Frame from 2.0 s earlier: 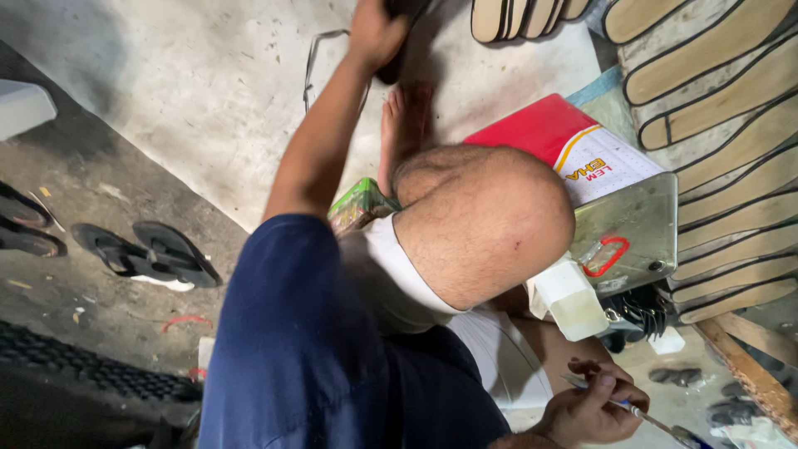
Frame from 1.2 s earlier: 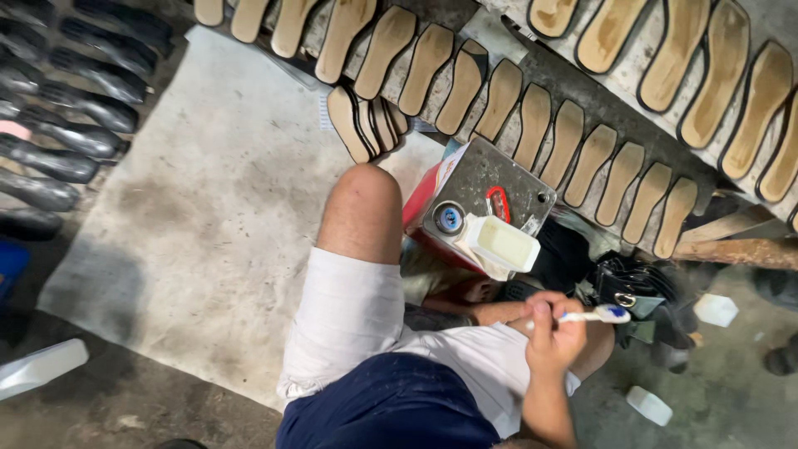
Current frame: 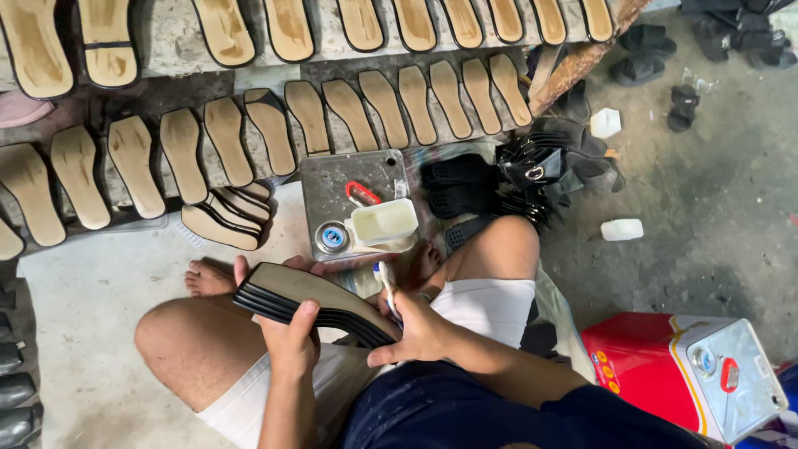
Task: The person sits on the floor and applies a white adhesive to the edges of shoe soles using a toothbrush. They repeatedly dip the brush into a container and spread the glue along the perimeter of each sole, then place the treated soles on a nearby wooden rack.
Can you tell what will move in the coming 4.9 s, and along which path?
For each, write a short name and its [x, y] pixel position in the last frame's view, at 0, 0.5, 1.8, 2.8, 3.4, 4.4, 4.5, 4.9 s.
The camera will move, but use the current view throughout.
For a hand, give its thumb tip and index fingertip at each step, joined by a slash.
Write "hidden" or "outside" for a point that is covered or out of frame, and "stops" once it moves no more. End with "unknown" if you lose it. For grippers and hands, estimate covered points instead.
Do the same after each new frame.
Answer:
stack of tan, black-edged shoe soles: [314, 303] [325, 294] [373, 317] [362, 313] [342, 301] [360, 315] [360, 323] [335, 272]
white and blue toothbrush: [390, 294] [411, 268] [397, 255] [392, 293] [398, 320] [449, 216] [440, 224] [428, 229]
left hand: [307, 307]/[245, 265] [307, 299]/[343, 281] [373, 331]/[365, 290] [340, 319]/[360, 284] [311, 303]/[328, 273] [324, 301]/[380, 295] [326, 303]/[388, 304] [327, 317]/[302, 285]
right hand: [372, 360]/[387, 313] [408, 291]/[409, 276] [408, 265]/[404, 255] [398, 288]/[396, 284] [403, 316]/[400, 310] [432, 259]/[417, 229] [425, 265]/[403, 236] [410, 254]/[403, 245]

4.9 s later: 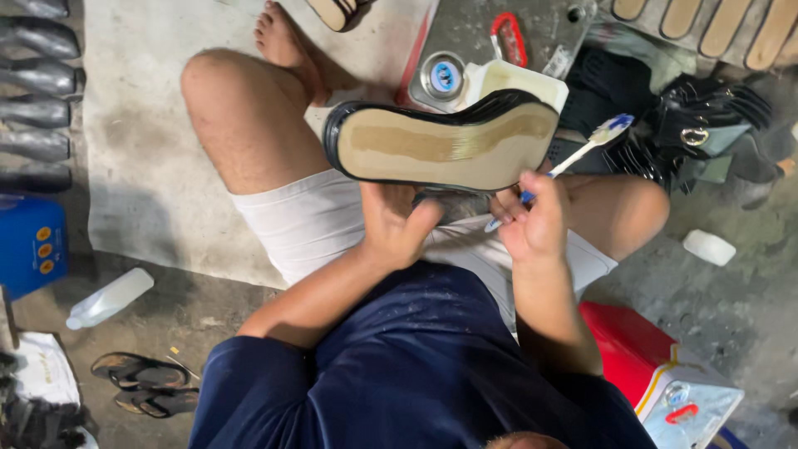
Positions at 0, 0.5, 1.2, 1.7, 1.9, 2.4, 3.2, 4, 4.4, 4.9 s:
stack of tan, black-edged shoe soles: [443, 146] [451, 178] [457, 179] [458, 190] [452, 194] [410, 205] [451, 183] [451, 190] [445, 175] [441, 175]
white and blue toothbrush: [570, 161] [520, 195] [500, 192] [502, 191] [515, 200] [529, 118] [517, 144] [501, 170] [482, 203] [468, 231]
left hand: [418, 198]/[406, 140] [470, 215]/[445, 157] [473, 237]/[451, 165] [469, 247]/[449, 172] [448, 219]/[437, 150] [371, 157]/[429, 176] [429, 181]/[462, 140] [432, 183]/[459, 134] [420, 161]/[446, 121] [408, 138]/[432, 104]
right hand: [527, 175]/[526, 160] [523, 204]/[536, 191] [507, 194]/[517, 185] [517, 188]/[523, 178] [533, 189]/[540, 178] [548, 129]/[542, 123] [528, 155]/[529, 142] [514, 173]/[517, 163] [495, 201]/[495, 193] [479, 227]/[481, 220]

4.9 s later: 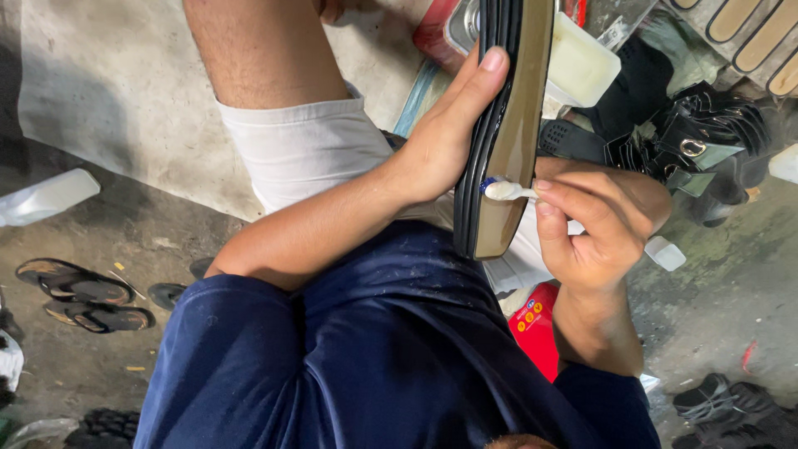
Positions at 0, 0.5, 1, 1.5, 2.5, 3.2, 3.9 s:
stack of tan, black-edged shoe soles: [507, 118] [494, 124] [495, 133] [498, 149] [514, 156] [465, 128] [473, 126]
white and blue toothbrush: [526, 192] [512, 210] [513, 214] [531, 226] [582, 127] [624, 237] [523, 259]
left hand: [493, 57]/[521, 24] [478, 37]/[528, 80] [489, 45]/[529, 98] [494, 61]/[538, 98] [501, 76]/[551, 116] [454, 43]/[517, 67] [453, 40]/[523, 70]
right hand: [542, 191]/[546, 183] [523, 207]/[529, 199] [527, 211]/[531, 200] [539, 225]/[541, 213] [584, 157]/[589, 151] [635, 248]/[634, 237] [546, 256]/[541, 248]

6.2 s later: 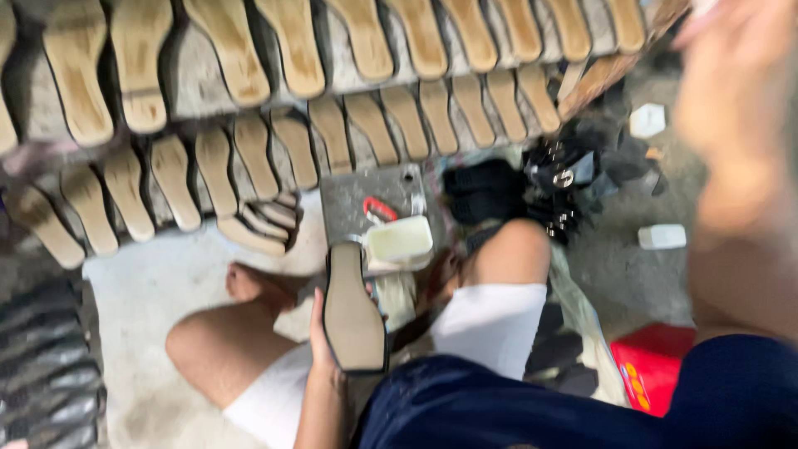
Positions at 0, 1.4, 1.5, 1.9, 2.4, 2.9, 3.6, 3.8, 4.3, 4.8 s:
stack of tan, black-edged shoe soles: [352, 309] [385, 310] [388, 311] [382, 314] [367, 305] [370, 302] [379, 298] [379, 309] [389, 331] [326, 274]
white and blue toothbrush: hidden [415, 263] [412, 264] [408, 266] [410, 303] [411, 329] [417, 344] [422, 346] [464, 230] [437, 242]
left hand: [316, 289]/[365, 283] [368, 321]/[372, 281] [372, 324]/[374, 281] [371, 325]/[367, 283] [352, 313]/[348, 274] [344, 296]/[340, 267] [348, 283]/[390, 280] [346, 284]/[389, 281] [339, 307]/[390, 302] [358, 302]/[320, 286]

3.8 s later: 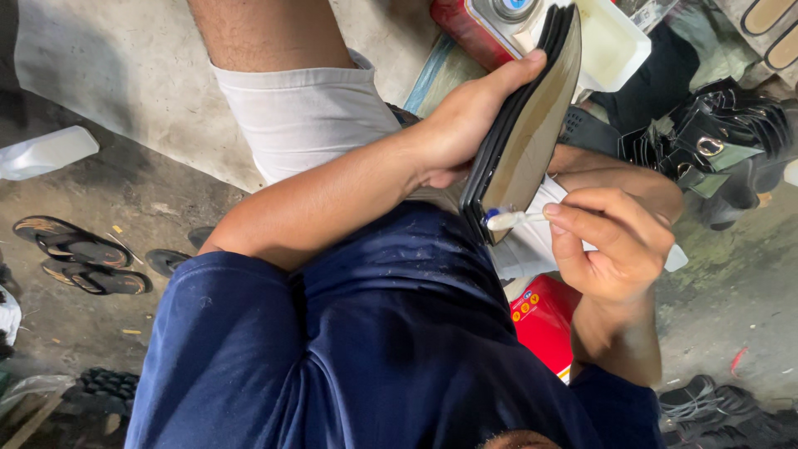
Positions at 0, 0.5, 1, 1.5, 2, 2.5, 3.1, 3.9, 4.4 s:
stack of tan, black-edged shoe soles: [524, 125] [509, 160] [558, 8] [576, 115] [612, 101] [611, 107] [616, 84] [486, 88] [530, 102]
white and blue toothbrush: [532, 217] [706, 150] [662, 126] [675, 135] [636, 154] [658, 139] [619, 164] [665, 86] [694, 127]
left hand: [540, 52]/[566, 107] [531, 81]/[573, 143] [544, 99]/[527, 16] [555, 171]/[575, 61] [568, 174]/[612, 51] [568, 179]/[607, 57] [569, 171]/[592, 55] [451, 33]/[534, 63] [502, 97]/[538, 147]
right hand: [558, 214]/[557, 209] [636, 174]/[638, 133] [629, 143]/[658, 125] [665, 146]/[694, 135] [641, 164]/[666, 151] [667, 152]/[695, 145] [654, 175]/[672, 168] [676, 108]/[673, 97] [691, 144]/[705, 132]

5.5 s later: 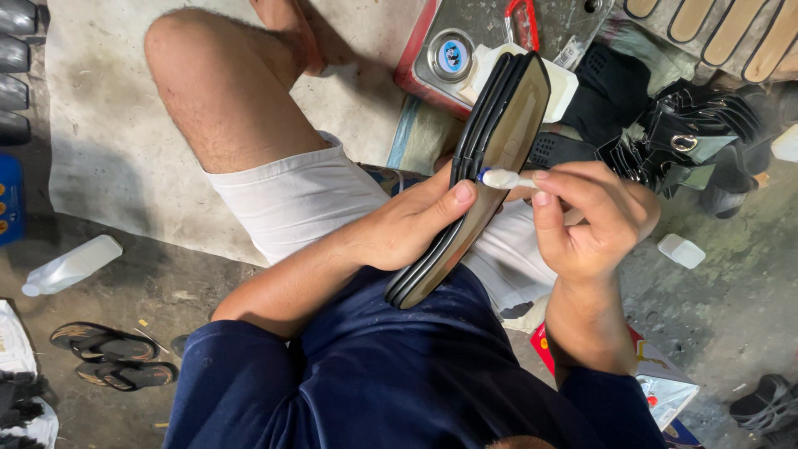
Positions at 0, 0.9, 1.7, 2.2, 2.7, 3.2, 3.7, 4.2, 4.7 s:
stack of tan, black-edged shoe soles: [480, 178] [483, 166] [452, 151] [450, 156] [456, 166] [460, 161] [462, 157] [400, 80] [403, 75]
white and blue toothbrush: [526, 182] [521, 180] [483, 226] [481, 238] [474, 239] [470, 247] [503, 158] [545, 182] [537, 169]
left hand: [468, 188]/[498, 156] [446, 155]/[498, 181] [413, 101]/[454, 80] [416, 87]/[482, 132] [434, 92]/[494, 140] [424, 92]/[491, 120] [427, 131]/[489, 157] [409, 130]/[461, 102] [433, 148]/[455, 112]
right hand: [538, 181]/[545, 173] [528, 183]/[538, 173] [492, 224]/[497, 217] [493, 229]/[496, 226] [488, 236]/[485, 230] [489, 250]/[486, 243] [524, 163]/[532, 168] [462, 223]/[518, 179] [462, 212]/[511, 170]

